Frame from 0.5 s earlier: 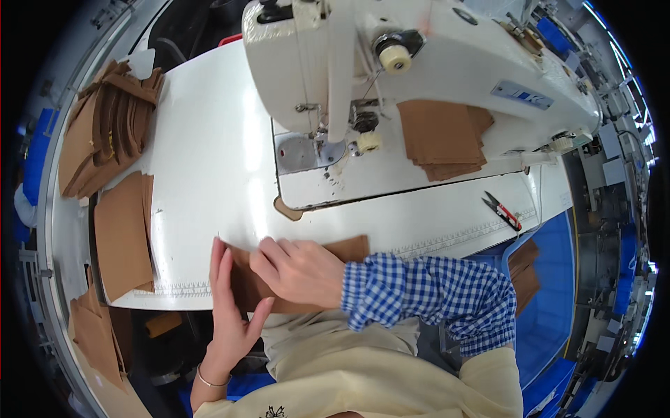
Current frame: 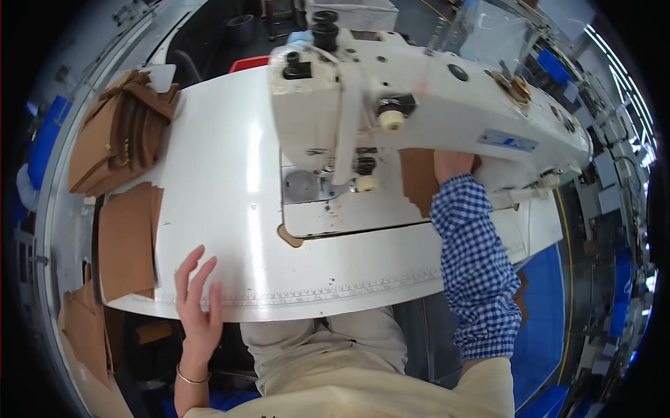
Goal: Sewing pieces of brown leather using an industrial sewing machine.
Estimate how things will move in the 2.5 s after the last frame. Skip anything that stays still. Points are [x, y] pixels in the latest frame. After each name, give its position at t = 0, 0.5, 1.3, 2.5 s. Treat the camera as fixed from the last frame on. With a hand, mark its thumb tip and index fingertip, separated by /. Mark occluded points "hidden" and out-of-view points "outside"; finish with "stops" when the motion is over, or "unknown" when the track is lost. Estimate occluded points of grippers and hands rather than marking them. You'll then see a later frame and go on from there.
flat brown leather piece: [127, 242] [124, 244] [280, 294] [287, 283]
left hand: [208, 285]/[206, 263] [140, 276]/[137, 272] [277, 339]/[273, 321] [248, 329]/[253, 313]
right hand: [442, 141]/[448, 137] [376, 283]/[361, 265] [344, 329]/[334, 314] [353, 314]/[337, 302]

